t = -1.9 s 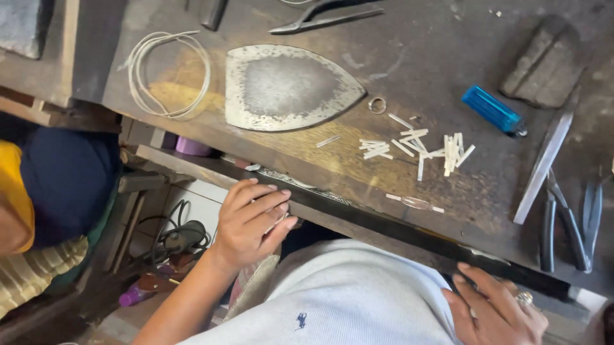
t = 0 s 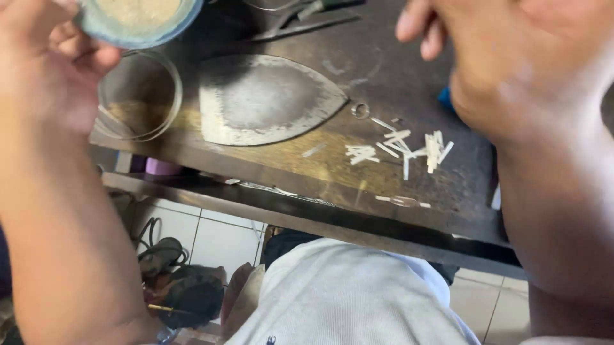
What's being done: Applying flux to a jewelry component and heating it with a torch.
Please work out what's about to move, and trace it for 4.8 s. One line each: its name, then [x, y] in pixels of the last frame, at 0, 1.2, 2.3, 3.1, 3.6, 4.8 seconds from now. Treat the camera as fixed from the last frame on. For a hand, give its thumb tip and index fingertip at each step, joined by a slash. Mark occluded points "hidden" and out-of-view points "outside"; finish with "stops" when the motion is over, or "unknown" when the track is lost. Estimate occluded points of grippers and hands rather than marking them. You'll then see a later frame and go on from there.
round blue flux dish: [137, 11] [359, 180] [360, 182] [360, 182] [347, 177] [347, 176]
thin green brush: hidden [492, 192] [471, 177] [467, 180] [530, 217] [532, 236]
left hand: outside/[58, 9] [313, 191]/[309, 193] [316, 195]/[314, 194] [316, 194]/[314, 194] [304, 191]/[298, 189] [303, 193]/[297, 189]
right hand: outside/[415, 38] [467, 184]/[465, 184] [441, 169]/[437, 169] [439, 175]/[436, 173] [544, 216]/[532, 211] [510, 230]/[503, 223]

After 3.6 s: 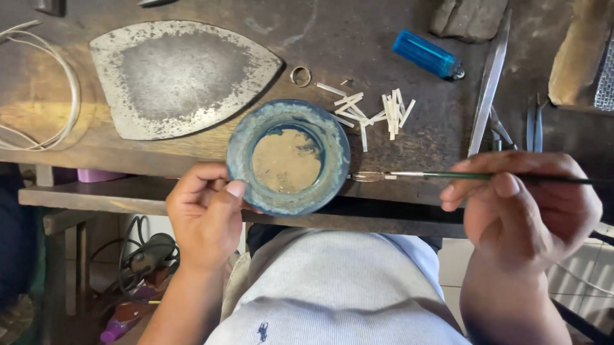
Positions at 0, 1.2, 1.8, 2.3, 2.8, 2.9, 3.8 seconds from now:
thin green brush: [489, 176] [495, 195] [491, 196] [465, 187] [414, 139] [411, 138] [481, 157]
right hand: [504, 174]/[492, 168] [471, 192]/[464, 184] [471, 194]/[469, 180] [473, 190]/[468, 182] [385, 130]/[385, 133] [381, 132]/[381, 134] [473, 154]/[467, 152]

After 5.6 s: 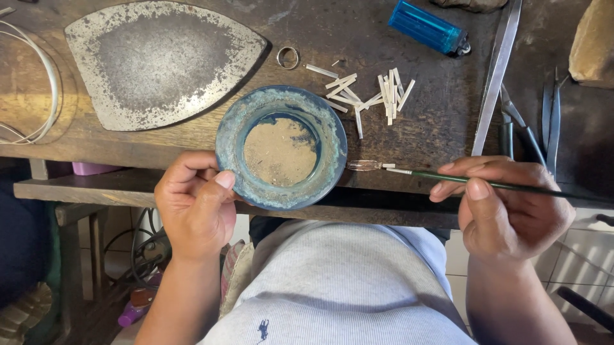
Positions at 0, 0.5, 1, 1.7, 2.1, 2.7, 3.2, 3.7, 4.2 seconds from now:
thin green brush: [496, 185] [495, 182] [501, 182] [399, 125] [402, 130] [505, 190] [507, 190] [503, 190] [499, 189]
right hand: [476, 179]/[464, 176] [475, 175]/[465, 174] [501, 177]/[494, 177] [363, 119]/[363, 119] [369, 124]/[369, 125] [481, 180]/[478, 179] [481, 180]/[478, 178] [479, 181]/[470, 181] [476, 179]/[470, 177]

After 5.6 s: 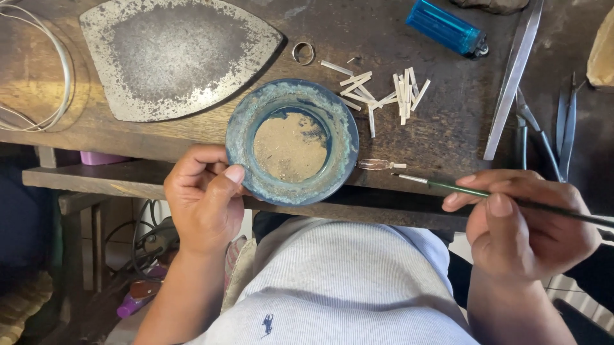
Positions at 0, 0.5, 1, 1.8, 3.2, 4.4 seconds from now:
round blue flux dish: [293, 143] [277, 131] [278, 131] [286, 140] [278, 132] [278, 134]
thin green brush: [506, 199] [477, 195] [471, 198] [446, 167] [463, 173] [468, 189]
left hand: [236, 169]/[233, 167] [223, 168]/[222, 162] [226, 169]/[221, 161] [230, 169]/[230, 166] [225, 168]/[222, 162] [224, 170]/[222, 163]
right hand: [495, 191]/[475, 193] [456, 187]/[460, 178] [437, 187]/[440, 180] [446, 169]/[446, 153] [397, 159]/[394, 163] [402, 167]/[400, 176]

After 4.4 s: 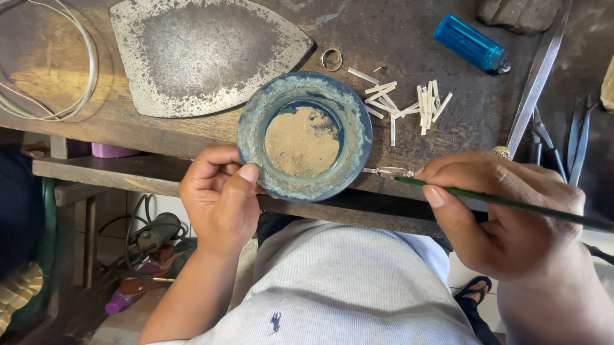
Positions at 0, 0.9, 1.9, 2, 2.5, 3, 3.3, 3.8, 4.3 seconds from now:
thin green brush: [504, 201] [468, 149] [540, 189] [539, 193] [538, 202] stops
right hand: [437, 177]/[431, 185] [443, 137]/[432, 135] [518, 180]/[516, 175] [521, 182]/[512, 182] [515, 187]/[502, 189] [510, 190]/[503, 188] [509, 189]/[502, 187] [519, 188]/[503, 193] [517, 188]/[504, 191]

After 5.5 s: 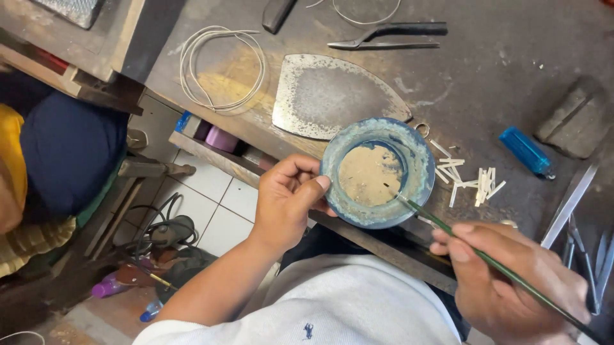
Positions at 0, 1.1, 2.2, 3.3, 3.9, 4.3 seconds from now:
round blue flux dish: [377, 173] outside outside stops
thin green brush: [494, 264] outside outside stops
long steel tweezers: [595, 196] [595, 196] [595, 196] outside [561, 309] [557, 300]
left hand: [325, 179]/[323, 180] outside [305, 198]/[302, 192] [429, 253]/[422, 237] [426, 256]/[417, 238] [428, 257]/[415, 237]
right hand: [460, 239]/[463, 227] outside [566, 47]/[601, 95] [609, 304]/outside [548, 293]/[533, 281] [554, 284]/[534, 277]

